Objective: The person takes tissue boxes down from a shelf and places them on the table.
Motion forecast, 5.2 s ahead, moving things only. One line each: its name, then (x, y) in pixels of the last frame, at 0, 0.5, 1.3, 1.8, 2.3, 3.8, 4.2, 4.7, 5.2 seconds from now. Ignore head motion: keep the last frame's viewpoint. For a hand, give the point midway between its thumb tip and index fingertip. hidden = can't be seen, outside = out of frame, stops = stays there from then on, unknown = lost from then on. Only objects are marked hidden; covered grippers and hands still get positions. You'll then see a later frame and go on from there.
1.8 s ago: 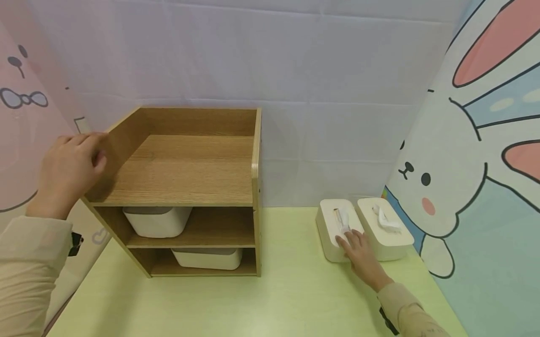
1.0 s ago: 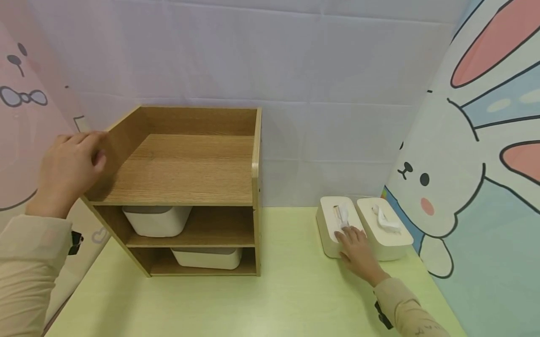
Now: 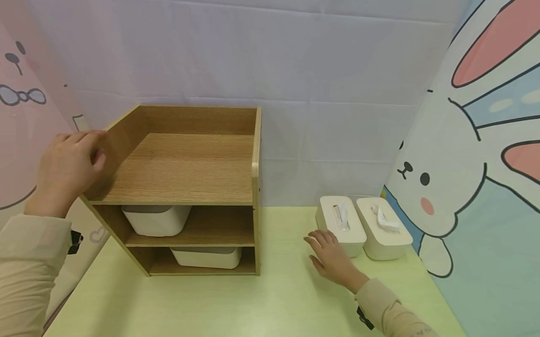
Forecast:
right hand: (306, 247) (281, 265) (239, 277) (214, 262) (192, 240) (152, 219) (150, 218) (158, 222) (158, 224)

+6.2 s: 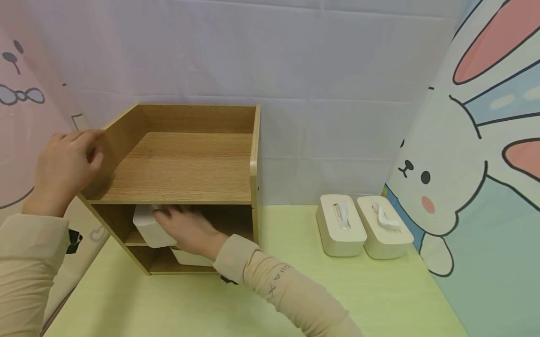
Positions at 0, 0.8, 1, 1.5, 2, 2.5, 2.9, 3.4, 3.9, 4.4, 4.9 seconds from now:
white tissue box: (162, 222) (166, 226) (168, 228) (168, 232) (172, 235) (174, 239) (183, 243) (199, 246) (208, 251) (219, 261) (236, 265)
right hand: (163, 227) (171, 234) (174, 233) (179, 238) (184, 247) (189, 259) (202, 261) (222, 260) (237, 269) (249, 282) (270, 288)

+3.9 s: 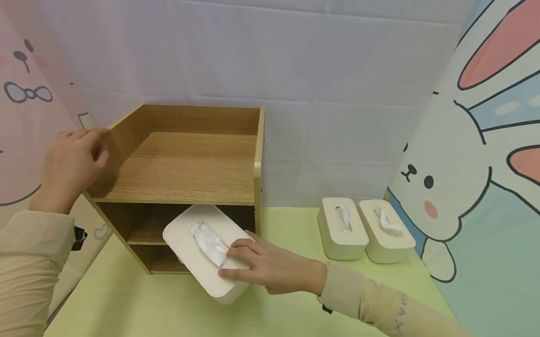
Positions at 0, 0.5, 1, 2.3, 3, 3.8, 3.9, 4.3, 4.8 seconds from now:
white tissue box: (211, 251) (221, 261) (238, 265) (281, 287) (300, 276) (304, 266) (304, 265) (304, 261) (304, 251)
right hand: (239, 270) (251, 282) (272, 289) (310, 322) (333, 304) (328, 285) (327, 284) (320, 280) (315, 270)

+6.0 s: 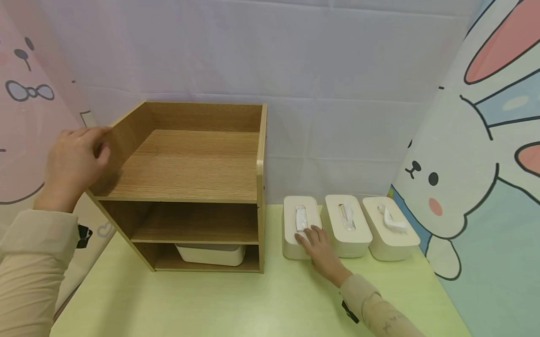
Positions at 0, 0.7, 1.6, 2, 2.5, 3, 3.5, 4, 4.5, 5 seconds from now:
right hand: (303, 242) (299, 236) (287, 241) (276, 256) (261, 279) (243, 286) (230, 276) (223, 260) (222, 257) (222, 255)

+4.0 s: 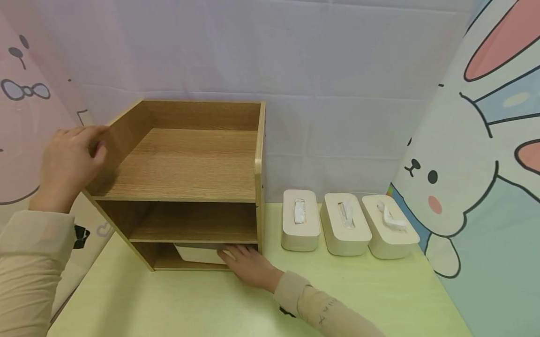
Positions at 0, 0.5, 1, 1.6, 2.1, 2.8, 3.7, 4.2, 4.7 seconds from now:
white tissue box: (209, 253) (209, 253) (209, 253) (209, 253) (210, 253) (207, 255) (208, 260) (210, 264) (213, 271)
right hand: (222, 259) (221, 257) (221, 254) (224, 254) (222, 254) (221, 254) (224, 265) (230, 269) (237, 279)

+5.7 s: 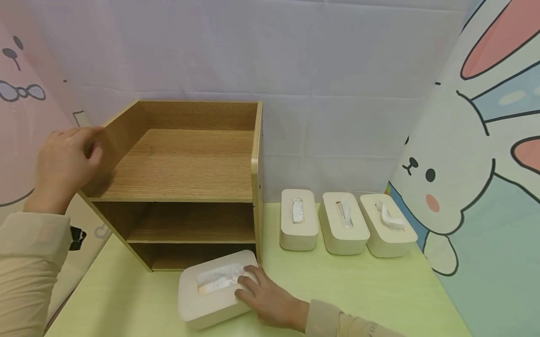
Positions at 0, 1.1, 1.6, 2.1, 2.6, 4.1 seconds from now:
white tissue box: (219, 287) (248, 296) (267, 295) (287, 289) (301, 283) (322, 262)
right hand: (249, 296) (280, 309) (299, 309) (311, 304) (320, 299) (338, 277)

